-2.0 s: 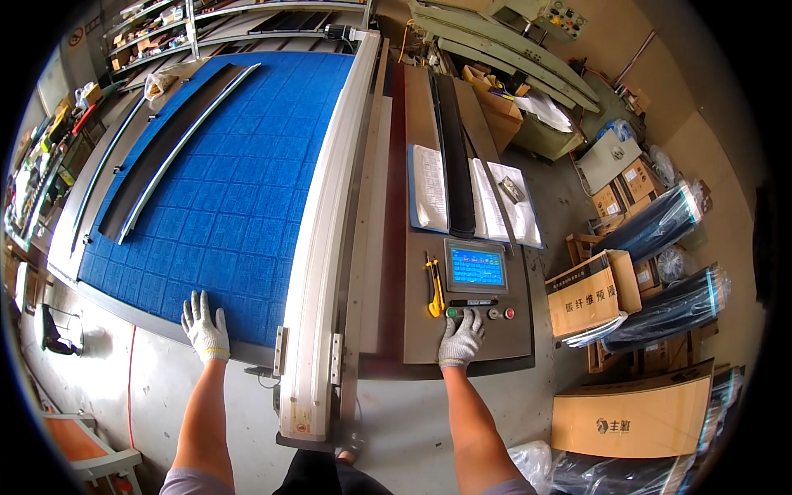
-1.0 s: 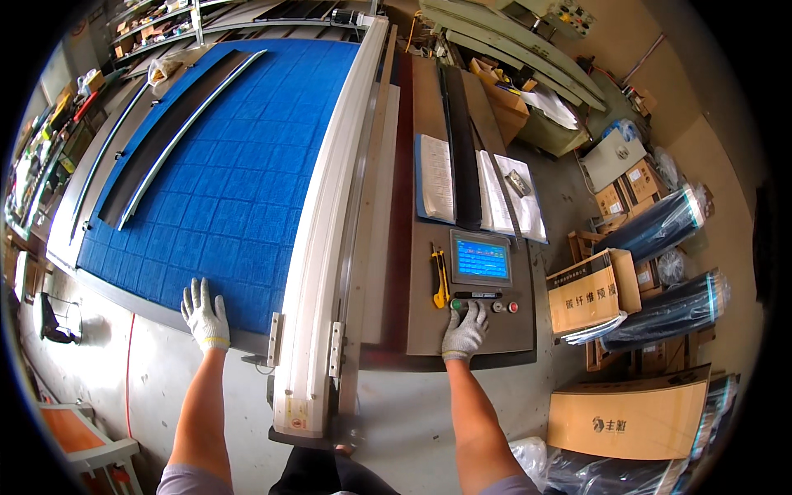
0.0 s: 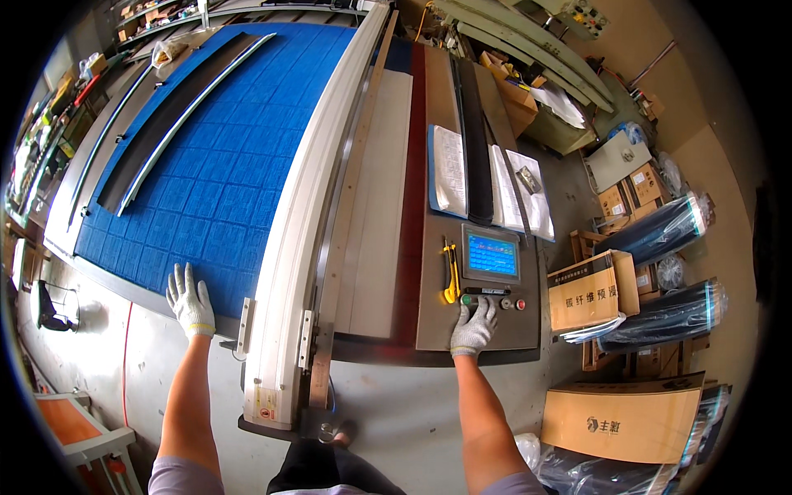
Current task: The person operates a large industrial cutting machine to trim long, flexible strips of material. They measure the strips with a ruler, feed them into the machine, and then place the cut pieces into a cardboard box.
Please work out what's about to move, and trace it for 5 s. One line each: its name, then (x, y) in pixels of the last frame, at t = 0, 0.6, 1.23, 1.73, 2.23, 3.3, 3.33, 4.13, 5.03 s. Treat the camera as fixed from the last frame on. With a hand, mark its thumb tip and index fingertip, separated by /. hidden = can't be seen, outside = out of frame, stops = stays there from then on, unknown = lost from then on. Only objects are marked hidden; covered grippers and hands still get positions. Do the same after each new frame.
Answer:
long black strip with white backing: (389, 198) (389, 198) (389, 198) (389, 198) (365, 192) outside outside (400, 188) (398, 221)
left hand: (199, 283)/(186, 264) (197, 284)/(185, 265) (197, 285)/(184, 266) (186, 283)/(177, 268) (358, 319)/(348, 344) outside outside (422, 327)/(420, 329) (333, 330)/(328, 341)
right hand: (467, 306)/(483, 297) (466, 306)/(483, 298) (466, 309)/(483, 298) (467, 307)/(481, 299) (457, 318)/(470, 301) (496, 52)/(490, 51) (510, 33)/(503, 34) (432, 283)/(434, 288) (427, 326)/(422, 324)

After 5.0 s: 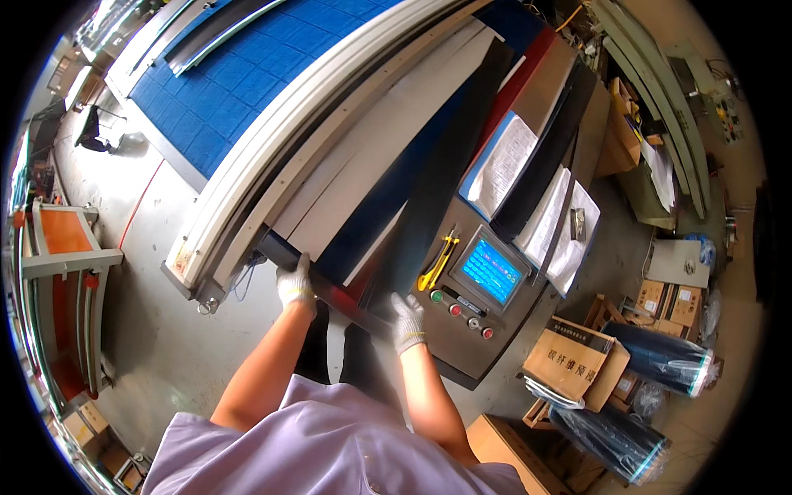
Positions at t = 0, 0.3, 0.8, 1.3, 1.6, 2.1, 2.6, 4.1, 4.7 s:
long black strip with white backing: (433, 183) (428, 184) (430, 179) (434, 191) (437, 192) (450, 186) (467, 202) (563, 155) (554, 157)
long black strip with white backing: (377, 151) (374, 146) (434, 183) (437, 194) (440, 193) (457, 187) (479, 203) (565, 155) (554, 157)
wide white offcut strip: (355, 136) (355, 136) (355, 136) (355, 136) (355, 136) (355, 136) (355, 136) (516, 71) (514, 79)
left hand: (307, 252)/(301, 258) (315, 243)/(284, 255) (371, 327)/(379, 320) (353, 295)/(355, 292) (369, 295)/(372, 305) (392, 278)/(399, 281) (461, 187)/(483, 200) (440, 105)/(435, 94) (430, 110)/(443, 101)
right hand: (393, 294)/(392, 289) (391, 293)/(391, 287) (392, 298)/(397, 288) (395, 298)/(388, 297) (399, 302)/(395, 300) (397, 316)/(403, 299) (415, 394)/(414, 378) (494, 253)/(498, 245) (511, 265)/(517, 263)

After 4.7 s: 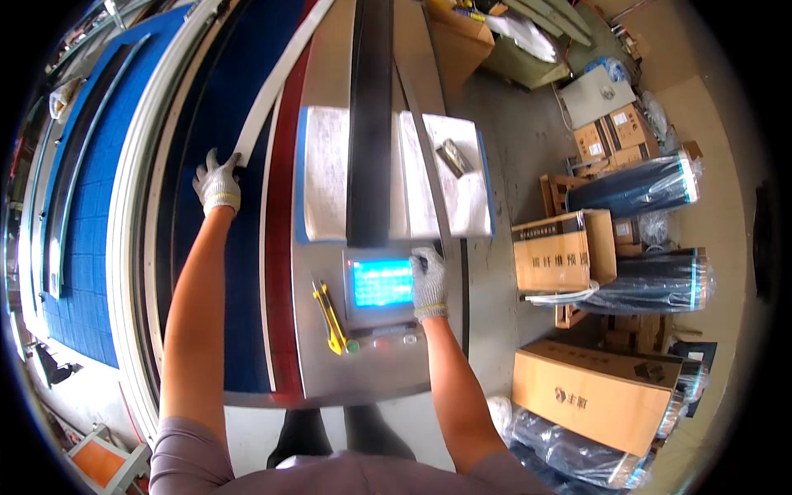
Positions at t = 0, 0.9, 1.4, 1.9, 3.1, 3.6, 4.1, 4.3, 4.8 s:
wide white offcut strip: (273, 82) (277, 87) (277, 87) (277, 87) (277, 87) (277, 87) (275, 74) (252, 89) (200, 271)
black marker pen: (384, 329) (387, 321) (412, 235) (395, 236) (432, 291) (384, 329) stops
left hand: (230, 177)/(236, 157) (358, 336)/(362, 317) (375, 273)/(368, 256) (374, 267)/(371, 243) (384, 314)/(379, 308) (305, 277)/(299, 271) (250, 160)/(234, 162) (236, 180)/(234, 186) (252, 385)/(255, 386)
right hand: (410, 259)/(414, 252) (397, 322)/(396, 317) (393, 223)/(392, 220) (374, 229)/(377, 225) (408, 296)/(410, 294) (391, 345)/(395, 344) (388, 358)/(390, 351) (389, 355)/(392, 347) (278, 391)/(275, 367)

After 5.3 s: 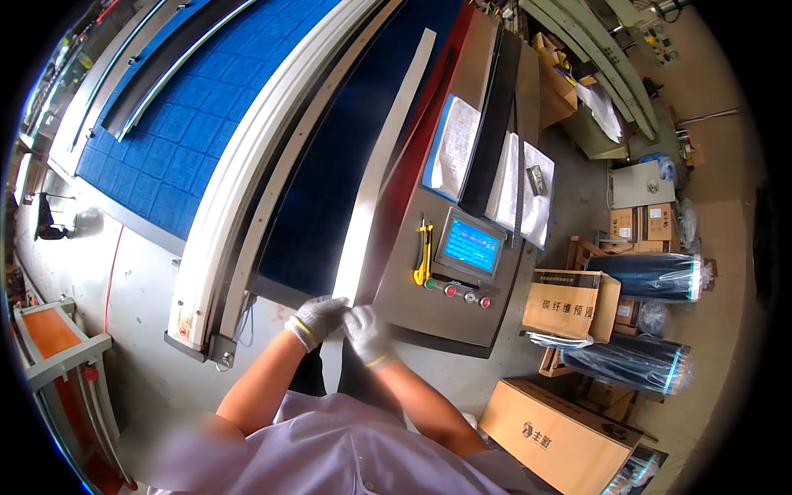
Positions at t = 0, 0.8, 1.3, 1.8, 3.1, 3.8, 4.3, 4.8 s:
wide white offcut strip: (377, 167) (652, 208) (652, 368) (650, 388) (566, 338) (558, 337) stops
thin white offcut strip: (382, 171) (650, 206) (652, 368) (650, 388) (566, 338) (558, 337) stops
left hand: (341, 301)/(346, 302) (395, 339)/(400, 313) (439, 310)/(451, 296) (439, 297)/(435, 290) (579, 347)/(586, 339) (577, 346)/(584, 334) (579, 340)/(586, 327) (474, 364)/(459, 356)
right hand: (348, 322)/(347, 314) (648, 293)/(652, 265) (662, 410)/(666, 395) (654, 406)/(652, 399) (544, 384)/(540, 383) (527, 385)/(525, 385) (530, 384)/(527, 384) (516, 392)/(514, 390)

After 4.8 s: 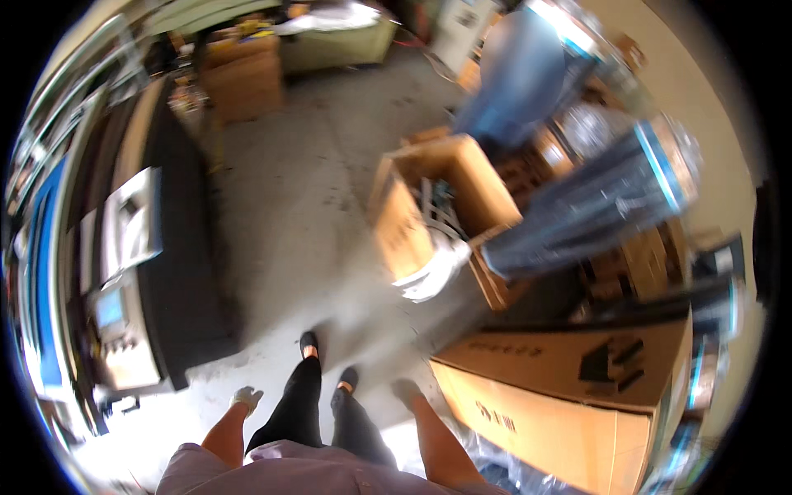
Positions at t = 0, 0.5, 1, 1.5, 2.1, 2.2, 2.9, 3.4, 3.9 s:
stack of black sheets with light blue edge: (33, 288) (33, 288) (33, 288) (33, 288) (33, 288) (36, 294) (39, 316) stops
left hand: (263, 391)/(253, 389) (238, 488)/(243, 491) outside (103, 441)/(106, 441) (44, 370)/(45, 370) (41, 357)/(41, 358) (50, 379)/(51, 380) stops
right hand: (390, 387)/(392, 384) (251, 398)/(257, 394) (123, 364)/(121, 355) (134, 361)/(130, 350) (67, 342)/(72, 341) (57, 348)/(60, 346) (44, 377)/(45, 376) stops

